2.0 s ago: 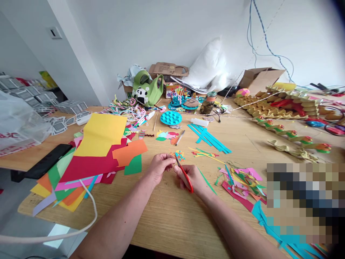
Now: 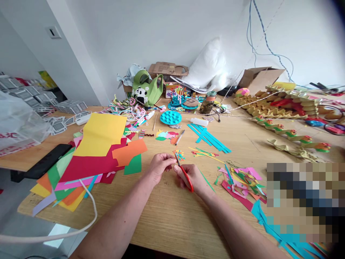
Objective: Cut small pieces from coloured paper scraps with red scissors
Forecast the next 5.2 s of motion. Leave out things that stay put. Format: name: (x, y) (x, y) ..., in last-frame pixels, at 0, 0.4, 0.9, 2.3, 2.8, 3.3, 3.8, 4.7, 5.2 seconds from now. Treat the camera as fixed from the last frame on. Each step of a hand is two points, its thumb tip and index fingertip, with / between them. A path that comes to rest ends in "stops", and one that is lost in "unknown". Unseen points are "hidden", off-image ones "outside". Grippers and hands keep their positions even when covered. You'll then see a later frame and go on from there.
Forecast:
red scissors: (184, 173) (184, 173) hidden (185, 173) (184, 174) (184, 172) (200, 164) (190, 166) (185, 173)

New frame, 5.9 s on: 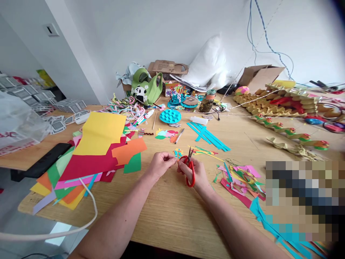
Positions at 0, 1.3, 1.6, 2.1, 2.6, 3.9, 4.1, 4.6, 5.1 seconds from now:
red scissors: (189, 166) (190, 165) (187, 167) (184, 172) (185, 172) (184, 172) (184, 172) (184, 172) (198, 160)
small green paper piece: (177, 160) (177, 162) (175, 159) (174, 159) (174, 159) (174, 159) (174, 159) (175, 158) (164, 161)
left hand: (179, 160)/(177, 162) (179, 163)/(178, 164) (176, 158)/(175, 160) (176, 158)/(174, 159) (175, 159)/(173, 160) (177, 160)/(175, 160) (177, 160)/(175, 160) (177, 160)/(174, 160) (158, 162)/(159, 163)
right hand: (177, 163)/(178, 166) (178, 161)/(180, 167) (173, 163)/(179, 173) (170, 167)/(180, 181) (170, 167)/(180, 180) (170, 167)/(181, 178) (170, 168)/(181, 179) (170, 168)/(180, 179) (189, 152)/(189, 164)

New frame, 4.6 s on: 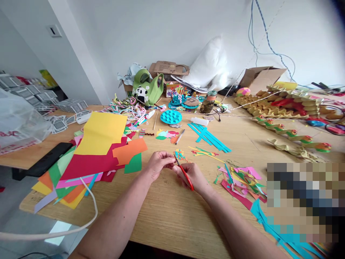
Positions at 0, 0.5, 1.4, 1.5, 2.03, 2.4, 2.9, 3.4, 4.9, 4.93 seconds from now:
red scissors: (184, 173) (198, 161) (210, 158) (211, 158) (204, 158) (194, 165) (195, 162) (187, 173) stops
small green paper piece: (175, 159) (164, 161) hidden hidden hidden hidden hidden hidden hidden hidden
small orange paper scrap: hidden (185, 168) (185, 168) (185, 168) (182, 164) (179, 162) (174, 154) (171, 152) (174, 157) (174, 157)
left hand: (177, 160)/(175, 160) (159, 162)/(159, 164) (177, 164)/(178, 160) (185, 171)/(186, 163) (182, 166)/(184, 165) (181, 163)/(178, 158) (178, 159)/(176, 160) (173, 155)/(171, 155) (177, 157)/(174, 159) (177, 157)/(174, 160)
right hand: (170, 168)/(180, 180) (190, 153)/(190, 165) (205, 147)/(200, 158) (206, 147)/(201, 157) (192, 152)/(193, 156) (180, 165)/(183, 165) (186, 156)/(185, 162) (172, 168)/(184, 180) stops

